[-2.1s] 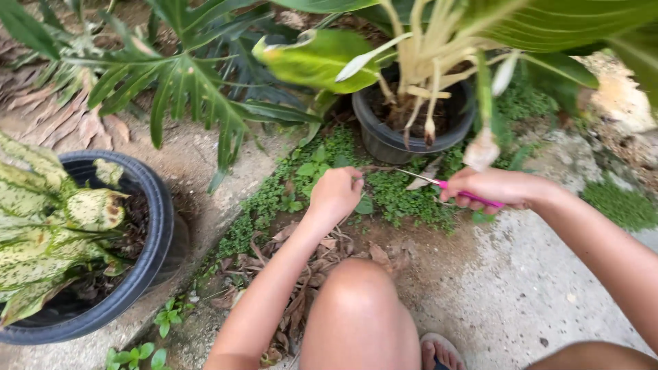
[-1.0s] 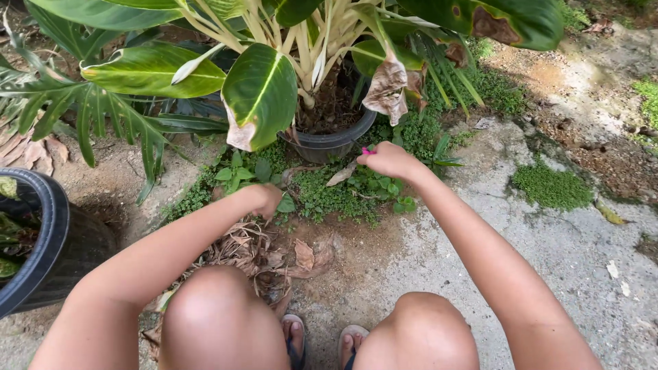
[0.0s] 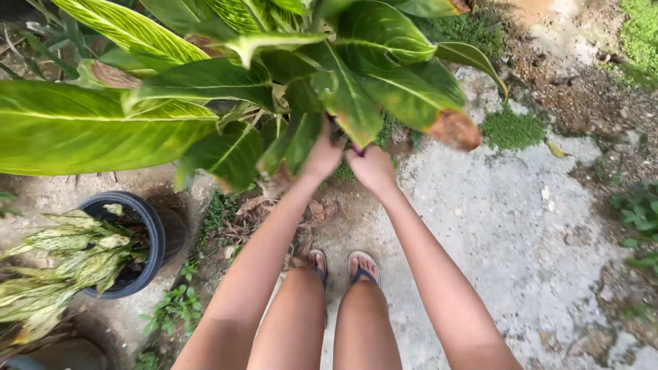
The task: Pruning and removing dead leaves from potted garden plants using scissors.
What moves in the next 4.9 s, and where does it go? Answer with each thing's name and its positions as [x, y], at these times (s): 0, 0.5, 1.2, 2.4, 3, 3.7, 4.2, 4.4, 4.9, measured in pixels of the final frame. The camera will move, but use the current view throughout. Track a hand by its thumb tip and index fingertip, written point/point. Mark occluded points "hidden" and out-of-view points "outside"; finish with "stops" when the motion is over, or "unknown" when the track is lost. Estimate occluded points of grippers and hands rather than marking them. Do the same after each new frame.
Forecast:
pink-handled scissors: [359, 150] [442, 149] hidden [397, 6] hidden hidden hidden hidden outside
left hand: [349, 145]/[335, 120] [407, 18]/outside [340, 78]/[335, 77] [332, 54]/[317, 29] outside outside outside outside outside
right hand: [351, 149]/[358, 159] [437, 152]/[431, 153] [346, 75]/[356, 88] [388, 7]/[406, 28] [377, 35]/[371, 27] [348, 12]/outside outside outside outside

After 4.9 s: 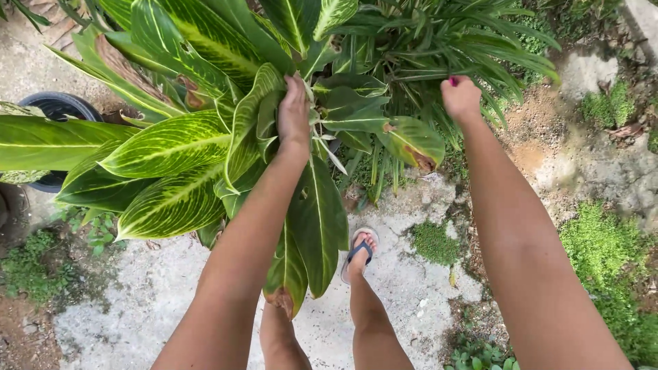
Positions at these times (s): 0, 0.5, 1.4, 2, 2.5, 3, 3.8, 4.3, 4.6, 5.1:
pink-handled scissors: [453, 81] hidden hidden [390, 37] [375, 56] [349, 69] [411, 10] [418, 23] [402, 35] [398, 26]
left hand: [304, 123]/[306, 93] [338, 94]/[340, 64] [323, 103]/[314, 88] [318, 103]/[303, 99] [324, 95]/[298, 98] [333, 89]/[336, 75] [322, 96]/[316, 85] [318, 103]/[313, 97] [299, 91]/[295, 85] [279, 97]/[281, 75]
right hand: [445, 81]/[451, 81] [374, 100]/[382, 96] [382, 76]/[388, 78] [387, 22]/[384, 30] [378, 59]/[379, 61] [341, 57]/[340, 55] [405, 15]/[411, 16] [416, 27]/[420, 25] [402, 40]/[407, 37] [395, 37]/[402, 34]

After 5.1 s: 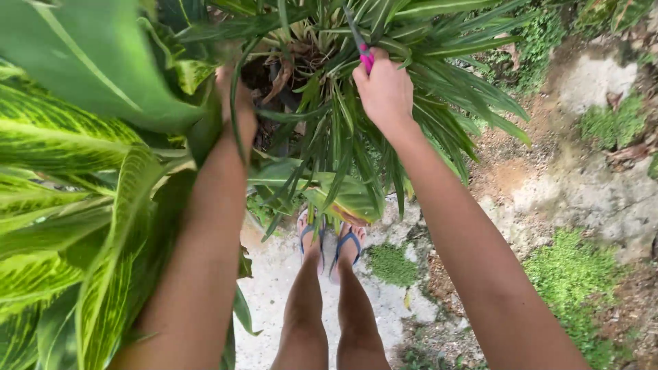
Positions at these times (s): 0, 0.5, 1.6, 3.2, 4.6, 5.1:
pink-handled scissors: [365, 53] [370, 57] [377, 56] [386, 64] [402, 57] [400, 55]
bunch of dried brown leaves: [281, 78] [281, 78] [297, 51] hidden [286, 27] [294, 63]
left hand: [233, 112]/[236, 86] [242, 111]/[234, 90] [280, 51]/[291, 51] [302, 69]/[304, 67] [290, 62]/[297, 76] [298, 28]/[301, 41]
right hand: [361, 67]/[371, 62] [366, 69]/[377, 59] [375, 69]/[385, 56] [385, 79]/[397, 65] [399, 72]/[408, 57] [398, 73]/[407, 57]

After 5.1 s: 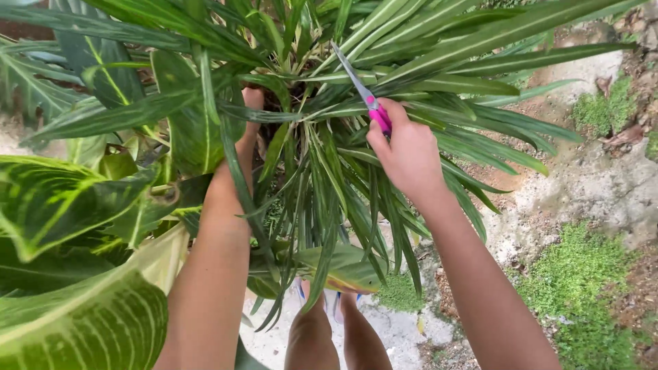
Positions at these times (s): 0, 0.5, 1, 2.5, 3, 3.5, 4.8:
pink-handled scissors: [372, 105] [372, 106] [365, 100] outside outside outside outside
bunch of dried brown leaves: [260, 130] [271, 141] [262, 92] outside outside outside hidden
left hand: [258, 70]/[264, 81] [266, 116]/[262, 113] [282, 105]/[280, 92] outside outside outside outside
right hand: [374, 125]/[381, 104] [373, 124]/[381, 106] [366, 121]/[374, 103] outside outside outside outside

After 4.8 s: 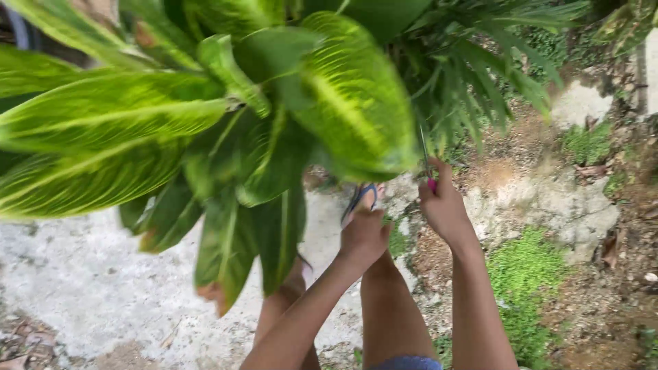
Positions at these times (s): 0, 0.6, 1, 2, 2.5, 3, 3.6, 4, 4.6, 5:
pink-handled scissors: [430, 179] [448, 45] [450, 49] [431, 13] [436, 18] [426, 9] outside [419, 7] [424, 12] [423, 19]
left hand: [385, 223]/[378, 214] [366, 99]/[367, 49] [383, 84]/[404, 62] [361, 1]/outside [332, 9]/[344, 4] [347, 9]/outside outside outside [361, 6]/outside outside
right hand: [423, 186]/[429, 164] [450, 52]/[444, 34] [453, 55]/[451, 35] [432, 21]/[431, 3] [436, 26]/[438, 7] [384, 18]/[381, 21] [414, 7]/outside [418, 13]/outside [422, 17]/[425, 2] [420, 27]/[424, 10]

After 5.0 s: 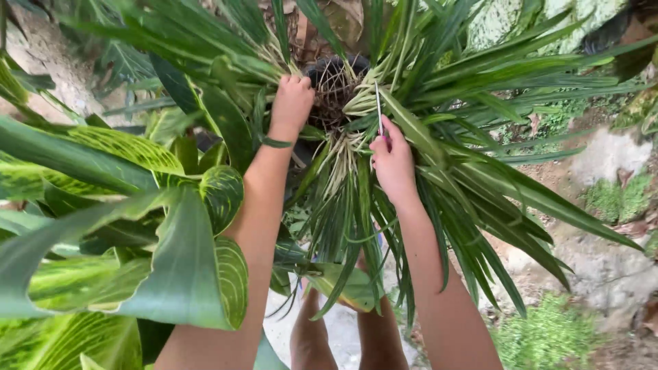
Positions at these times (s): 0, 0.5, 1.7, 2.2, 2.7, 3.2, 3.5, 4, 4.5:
pink-handled scissors: [380, 126] [376, 132] [352, 123] [370, 129] [363, 131] [361, 129] [360, 127] [359, 130] [362, 133]
tuft of dry stringy stems: [332, 80] [332, 80] [332, 80] [332, 80] [332, 80] [333, 86] [324, 88] [329, 87] [309, 74]
left hand: [308, 93]/[307, 94] [307, 87]/[307, 90] [313, 95]/[308, 78] [315, 102]/[299, 87] [320, 80]/[302, 69] [328, 92]/[315, 89] [312, 102]/[310, 107] [314, 104]/[313, 107] [298, 75]/[302, 78]
right hand: [377, 137]/[380, 115] [373, 136]/[375, 116] [352, 89]/[353, 84] [372, 113]/[370, 106] [366, 114]/[365, 107] [363, 111]/[362, 104] [363, 113]/[361, 105] [363, 111]/[362, 104] [364, 117]/[361, 109]

